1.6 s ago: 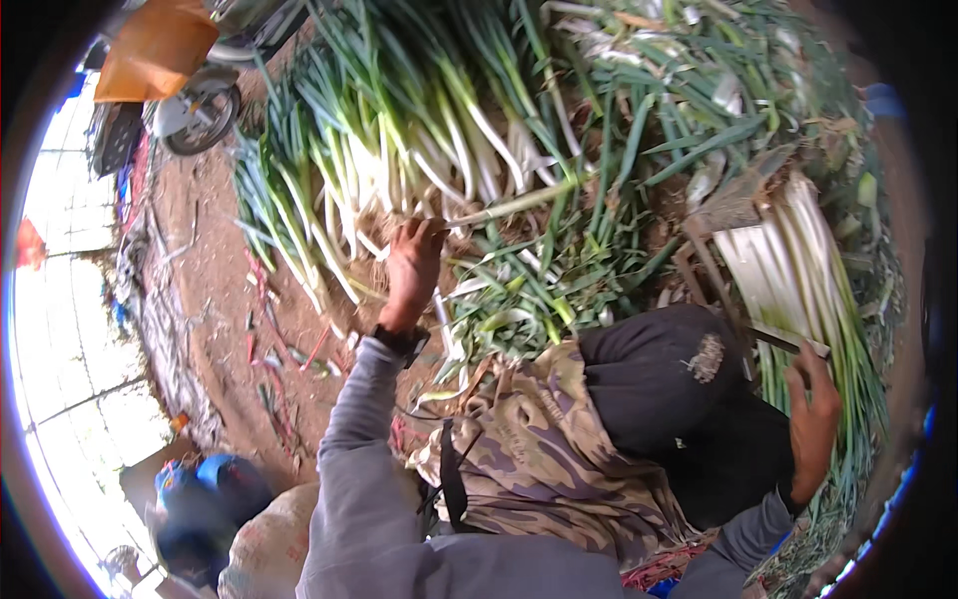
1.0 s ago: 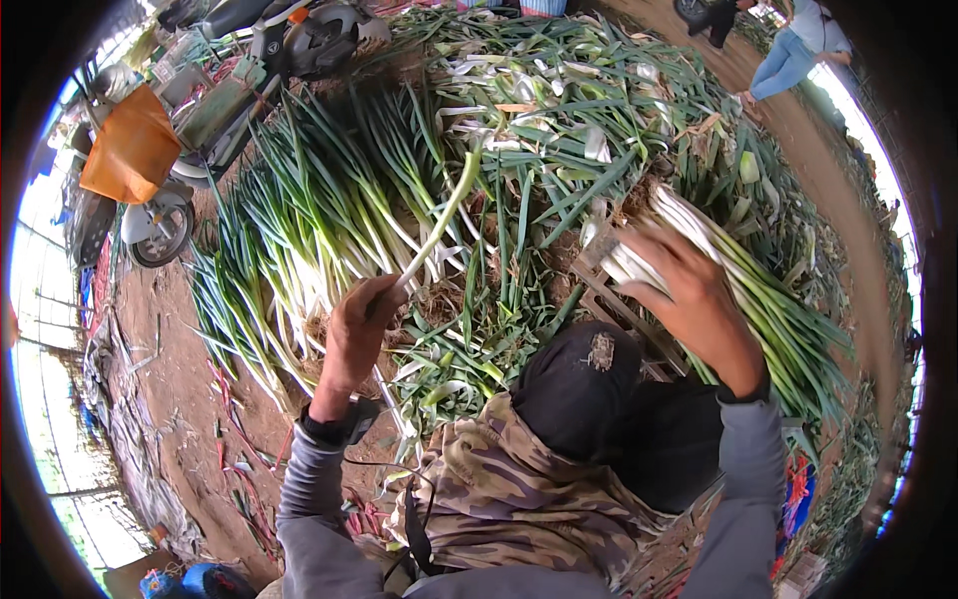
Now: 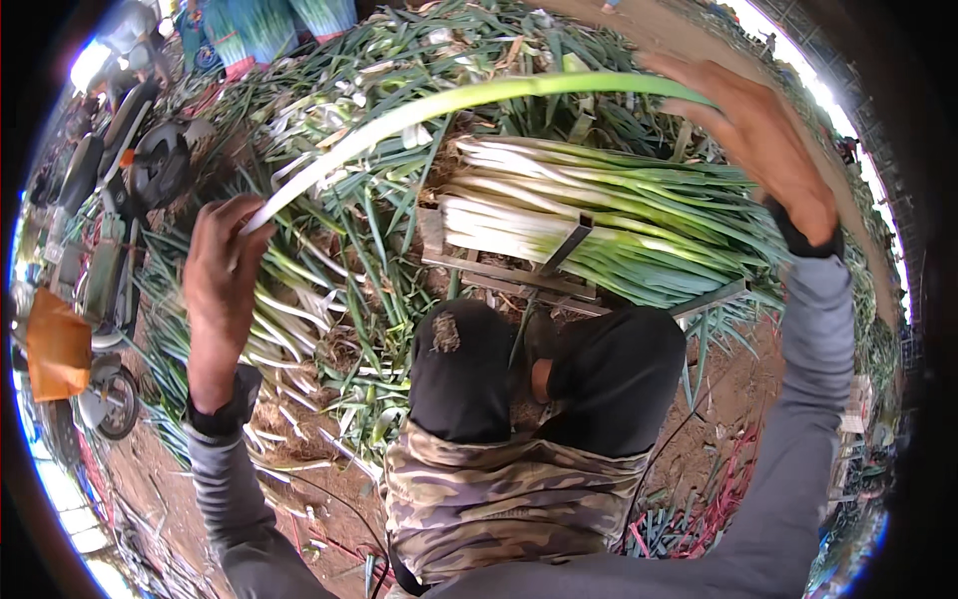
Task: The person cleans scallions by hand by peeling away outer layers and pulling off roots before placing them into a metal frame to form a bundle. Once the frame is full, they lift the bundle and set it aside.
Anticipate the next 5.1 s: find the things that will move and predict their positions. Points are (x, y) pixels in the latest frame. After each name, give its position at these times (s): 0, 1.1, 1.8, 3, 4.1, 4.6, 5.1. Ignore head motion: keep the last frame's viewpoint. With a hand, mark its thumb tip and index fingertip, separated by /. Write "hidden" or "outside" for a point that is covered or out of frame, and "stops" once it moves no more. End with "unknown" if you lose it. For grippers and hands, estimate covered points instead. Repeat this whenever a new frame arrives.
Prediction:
single long scallion: (472, 94) (588, 192) hidden hidden hidden hidden hidden
left hand: (266, 231)/(259, 202) (507, 174)/(513, 163) (498, 191)/(508, 161) (284, 435)/(277, 440) (254, 452)/(237, 454) (252, 457)/(252, 458) (283, 438)/(284, 438)
right hand: (670, 116)/(643, 59) (636, 219)/(628, 212) (658, 232)/(646, 215) (597, 243)/(585, 223) (625, 255)/(618, 234) (664, 279)/(669, 257) (636, 277)/(634, 256)

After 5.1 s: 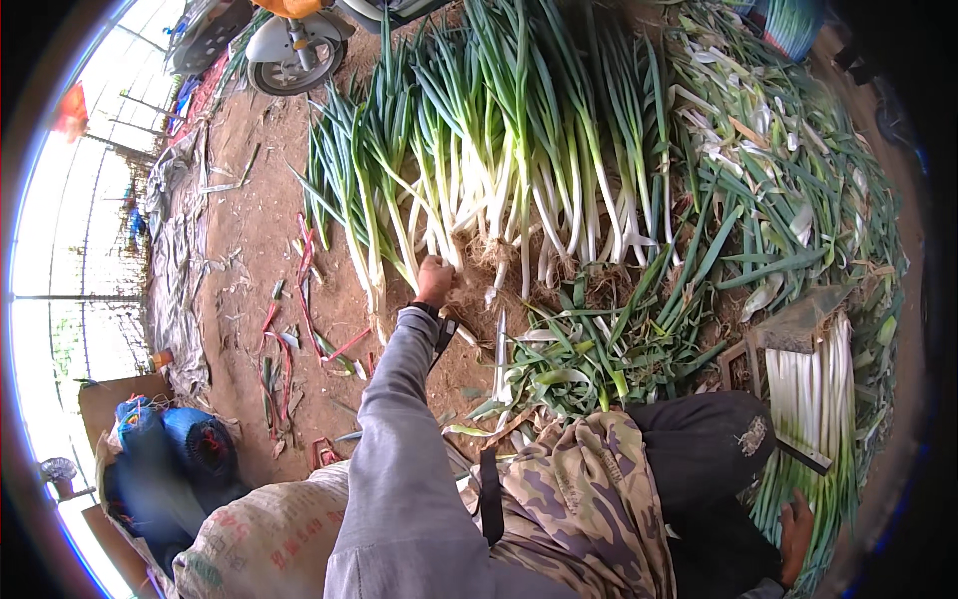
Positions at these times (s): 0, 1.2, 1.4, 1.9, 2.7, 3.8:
small bunch of scallions with roots: hidden hidden hidden (427, 202) (623, 206) (848, 483)
left hand: (440, 261)/(439, 261) (426, 246)/(429, 261) (444, 244)/(448, 256) (440, 245)/(451, 253) (700, 256)/(717, 258) unknown
right hand: (786, 507)/(795, 491) (789, 482)/(794, 459) (790, 483)/(796, 459) (780, 481)/(788, 459) (800, 394)/(808, 357) (877, 471)/(881, 431)

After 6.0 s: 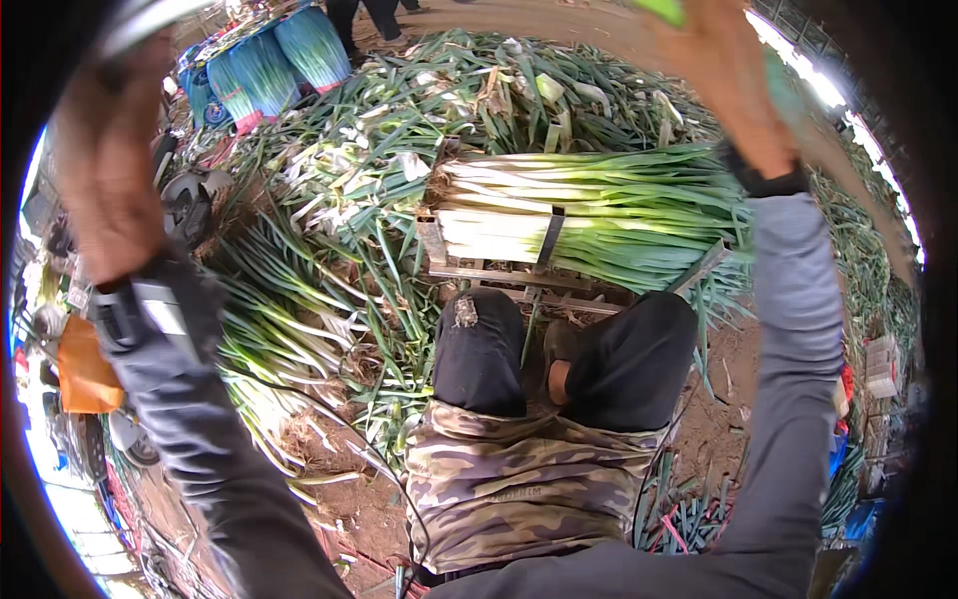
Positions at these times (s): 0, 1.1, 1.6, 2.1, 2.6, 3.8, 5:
small bunch of scallions with roots: (647, 7) (578, 196) (590, 141) (568, 154) (571, 160) (603, 164) hidden
right hand: (644, 10)/outside (624, 212)/(613, 190) (672, 138)/(655, 120) (618, 160)/(608, 147) (594, 170)/(585, 159) (661, 173)/(649, 160) (595, 195)/(590, 190)

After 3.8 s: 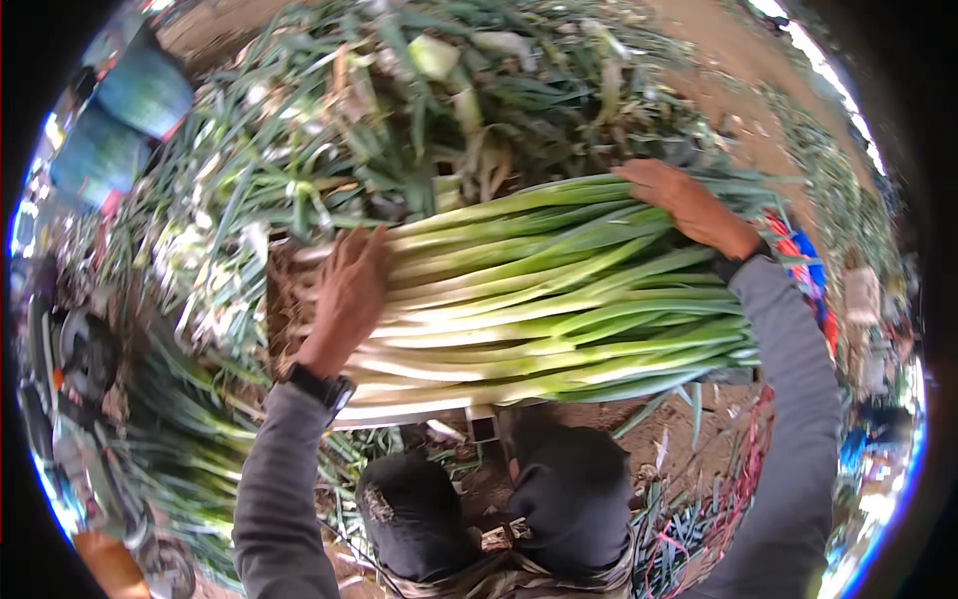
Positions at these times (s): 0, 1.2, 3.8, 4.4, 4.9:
left hand: (385, 259)/(379, 228) (336, 312)/(330, 303) (294, 553)/(293, 548) (283, 529)/(271, 542) (285, 503)/(282, 512)
right hand: (638, 197)/(616, 173) (537, 305)/(526, 288) (518, 448)/(495, 424) (483, 459)/(478, 438) (490, 453)/(499, 426)

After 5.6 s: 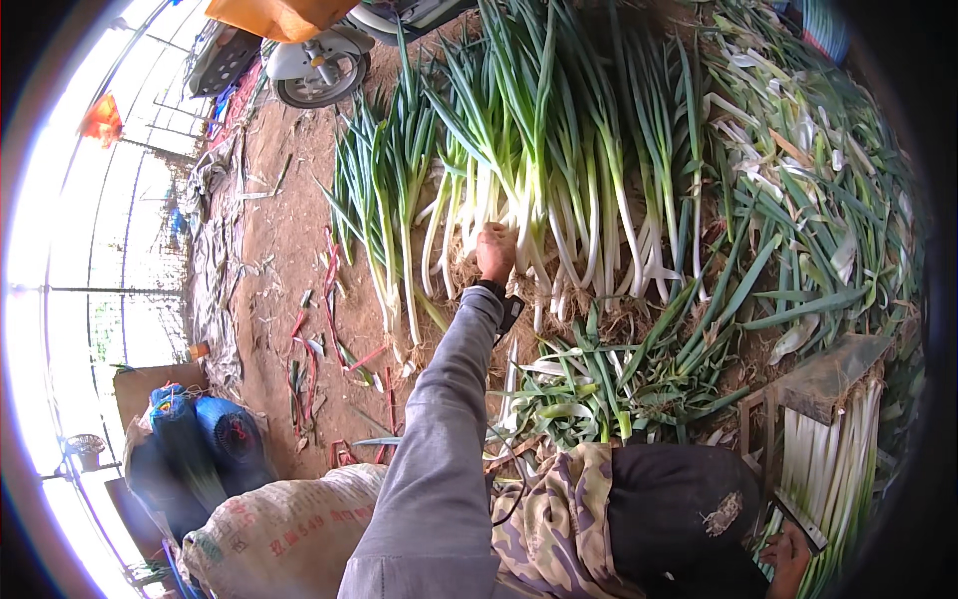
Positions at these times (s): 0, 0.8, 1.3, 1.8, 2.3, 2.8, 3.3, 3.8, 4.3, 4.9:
thick bunch of scallions with roots: (482, 172) (486, 176) (485, 170) (529, 174) (476, 178) (522, 211) (751, 350) (840, 502) (817, 489) (786, 505)
left hand: (516, 228)/(504, 230) (492, 223)/(461, 215) (499, 222)/(488, 219) (551, 245)/(531, 229) (479, 255)/(493, 256) (540, 305)/(551, 293) (845, 419)/(851, 422) unknown
right hand: (785, 539)/(781, 532) (774, 540)/(773, 530) (773, 539)/(770, 527) (771, 543)/(771, 530) (762, 539)/(763, 525) (758, 556)/(769, 535) (820, 494)/(837, 455) (884, 502)/(886, 460) (864, 473)/(874, 432) (819, 510)/(807, 459)

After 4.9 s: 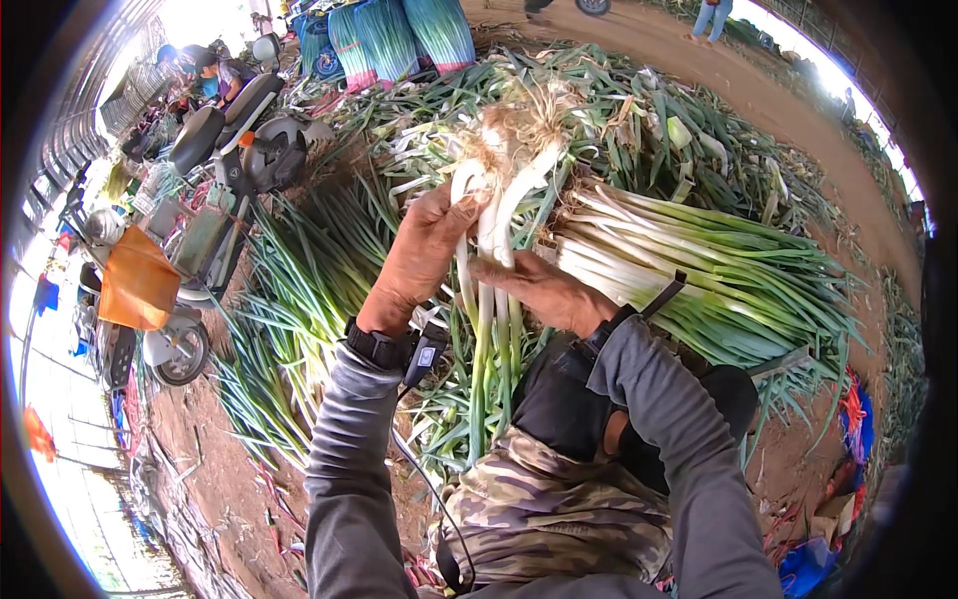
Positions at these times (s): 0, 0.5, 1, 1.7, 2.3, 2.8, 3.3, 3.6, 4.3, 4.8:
thick bunch of scallions with roots: (494, 299) (460, 327) (444, 327) (418, 277) (449, 129) (748, 128) (703, 212) (684, 254) (668, 253) (665, 251)
left hand: (478, 198)/(492, 188) (447, 210)/(462, 197) (432, 246)/(434, 218) (399, 142)/(379, 136) (255, 78)/outside (553, 91)/(552, 66) (616, 186)/(614, 176) (598, 222)/(596, 215) (572, 236)/(576, 246) (592, 257)/(599, 244)
right hand: (476, 272)/(466, 275) (472, 276)/(457, 270) (452, 296)/(451, 279) (450, 314)/(491, 242) (463, 151)/(485, 118) (823, 145)/(806, 102) (760, 225)/(745, 198) (737, 262)/(717, 231) (714, 283)/(702, 253) (711, 268)/(705, 252)

